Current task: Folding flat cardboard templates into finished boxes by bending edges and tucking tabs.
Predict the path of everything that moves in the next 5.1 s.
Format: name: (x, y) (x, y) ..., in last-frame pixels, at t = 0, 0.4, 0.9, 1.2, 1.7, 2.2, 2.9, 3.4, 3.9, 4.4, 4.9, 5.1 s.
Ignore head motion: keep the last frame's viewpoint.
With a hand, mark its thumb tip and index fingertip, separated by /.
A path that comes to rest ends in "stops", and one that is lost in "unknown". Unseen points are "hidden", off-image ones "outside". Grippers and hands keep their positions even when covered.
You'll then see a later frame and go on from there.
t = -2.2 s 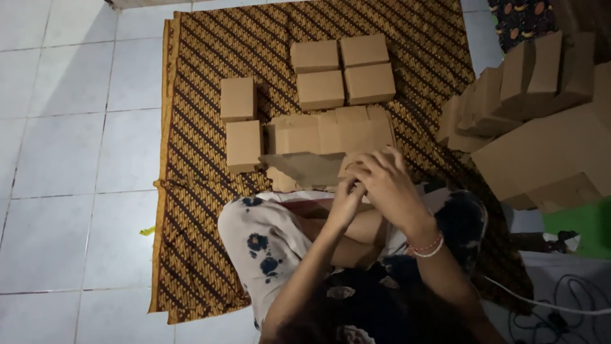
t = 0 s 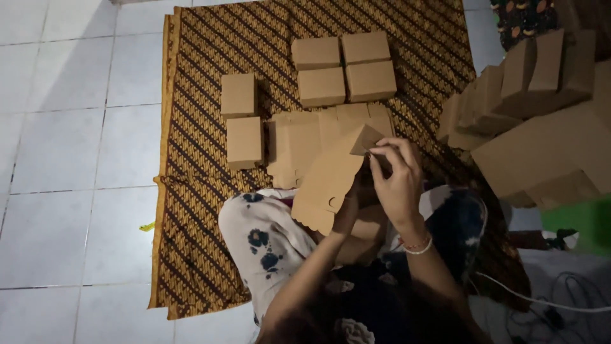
brown cardboard box template: (339, 177) (338, 179) (336, 172) (334, 169) (335, 150) (336, 154) (323, 151) (317, 151) (327, 153) (337, 154) (348, 157) (348, 158)
left hand: (335, 187)/(346, 172) (338, 195)/(345, 179) (341, 198)/(345, 180) (328, 181)/(336, 163) (311, 151)/(305, 147) (284, 153)/(301, 149) (332, 167)/(324, 151) (332, 159)/(304, 136) (295, 164)/(301, 150) (286, 160)/(295, 149) (287, 184)/(322, 147) (331, 167)/(330, 157)
right hand: (372, 154)/(371, 153) (371, 157)/(370, 157) (367, 157)/(364, 154) (360, 160)/(359, 159) (411, 154)/(407, 135) (393, 166)/(406, 116) (373, 151)/(373, 130) (361, 167)/(364, 133) (384, 170)/(392, 129) (402, 132)/(388, 125) (397, 142)/(397, 143) (393, 143)/(395, 136)

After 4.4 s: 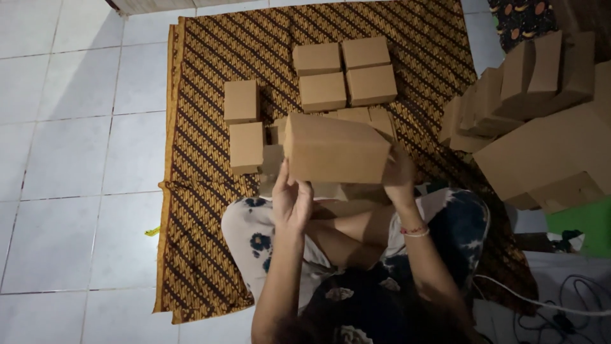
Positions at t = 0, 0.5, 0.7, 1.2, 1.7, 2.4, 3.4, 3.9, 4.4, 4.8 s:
brown cardboard box template: (334, 157) (344, 159) (345, 160) (343, 160) (338, 157) (340, 159) (339, 159) (343, 156) (347, 158) (343, 161)
left hand: (283, 163)/(292, 152) (284, 188)/(319, 150) (328, 170)/(328, 160) (313, 164)/(319, 158) (308, 159)/(316, 155) (325, 160)/(328, 153) (359, 177)/(330, 144) (356, 170)/(355, 162) (351, 169)/(355, 164) (348, 167)/(351, 161)
right hand: (398, 134)/(385, 128) (392, 144)/(392, 145) (388, 145)/(390, 138) (390, 143)/(377, 135) (374, 153)/(361, 153) (361, 156)/(363, 148) (361, 153)/(358, 153) (363, 152)/(359, 151) (365, 156)/(362, 157) (362, 159)/(359, 159)

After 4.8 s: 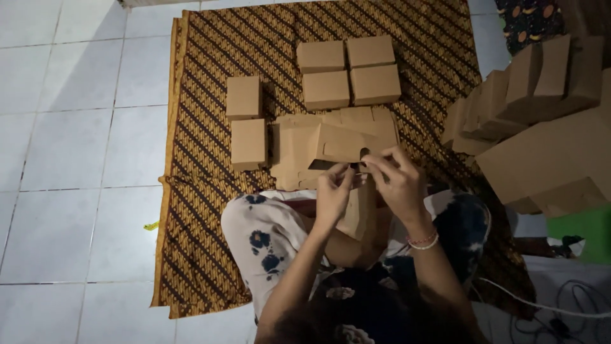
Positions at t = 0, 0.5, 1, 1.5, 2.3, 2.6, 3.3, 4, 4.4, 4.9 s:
left hand: (352, 168)/(354, 163) (352, 169)/(357, 161) (354, 169)/(354, 156) (357, 173)/(350, 157) (360, 169)/(354, 158) (359, 170)/(354, 157) (353, 172)/(346, 155) (349, 167)/(344, 155) (347, 165)/(339, 153) (329, 158)/(324, 146)
right hand: (367, 161)/(363, 161) (366, 161)/(363, 160) (365, 157)/(361, 157) (369, 155)/(364, 155) (368, 159)/(364, 158) (367, 162)/(365, 157) (365, 161)/(364, 161) (364, 166)/(359, 161) (363, 167)/(357, 159) (361, 172)/(363, 153)

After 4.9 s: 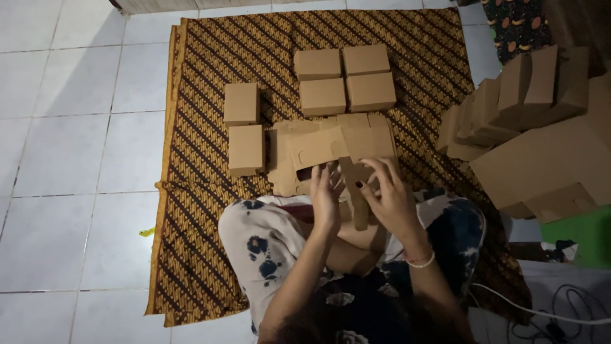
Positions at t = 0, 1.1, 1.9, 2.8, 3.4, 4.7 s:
brown cardboard box template: (336, 167) (332, 175) (338, 172) (336, 190) stops
left hand: (327, 167)/(322, 154) (325, 166)/(319, 158) (369, 197)/(370, 198) (363, 181)/(370, 179) (358, 179)/(362, 178) (354, 181)/(357, 179)
right hand: (359, 181)/(360, 162) (362, 184)/(363, 186) (371, 166)/(372, 166) (368, 170)/(371, 168) (366, 173)/(369, 170) (355, 175)/(369, 177)

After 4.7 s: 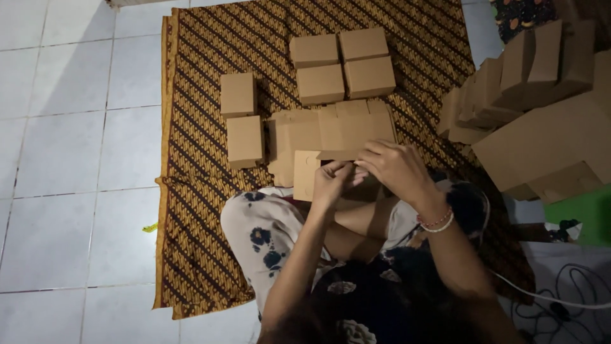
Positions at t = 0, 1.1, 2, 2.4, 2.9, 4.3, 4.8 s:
brown cardboard box template: (336, 172) (334, 168) (334, 161) (331, 161) (335, 161) (367, 176) (352, 173)
left hand: (354, 167)/(357, 165) (355, 163)/(355, 157) (347, 157)/(346, 158) (344, 157)/(342, 158) (311, 151)/(311, 156) (345, 159)/(355, 160) (356, 160)/(358, 160)
right hand: (354, 161)/(369, 162) (363, 157)/(364, 152) (354, 165)/(360, 164) (369, 167)/(361, 160) (421, 151)/(417, 135) (399, 153)/(398, 151) (379, 161)/(378, 157)

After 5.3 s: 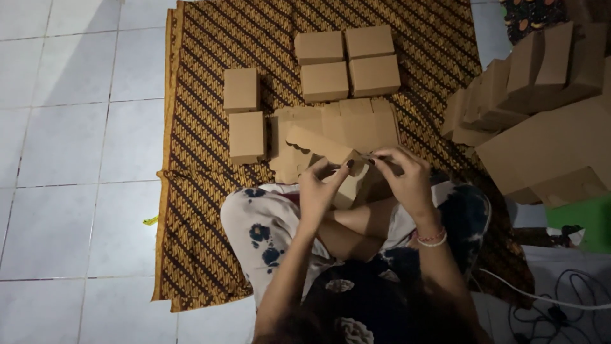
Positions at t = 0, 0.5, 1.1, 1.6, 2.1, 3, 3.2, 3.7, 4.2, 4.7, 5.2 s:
brown cardboard box template: (336, 169) (345, 170) (342, 171) (342, 169) (339, 173) (339, 167) (342, 170) (340, 161) (350, 160) (358, 159) (354, 147)
left hand: (352, 169)/(344, 165) (347, 160)/(344, 155) (348, 167)/(346, 153) (352, 173)/(353, 154) (351, 174)/(354, 156) (356, 170)/(353, 151) (361, 168)/(358, 150) (363, 168)/(354, 146) (371, 173)/(374, 155) (276, 163)/(272, 145) (293, 170)/(301, 165)
right hand: (374, 159)/(374, 154) (368, 161)/(371, 158) (364, 161)/(367, 159) (367, 161)/(370, 158) (366, 159)/(370, 158) (367, 157)/(367, 157) (369, 158)/(369, 158) (367, 166)/(360, 152) (369, 162)/(387, 126) (414, 145)/(419, 114) (413, 152)/(424, 123)

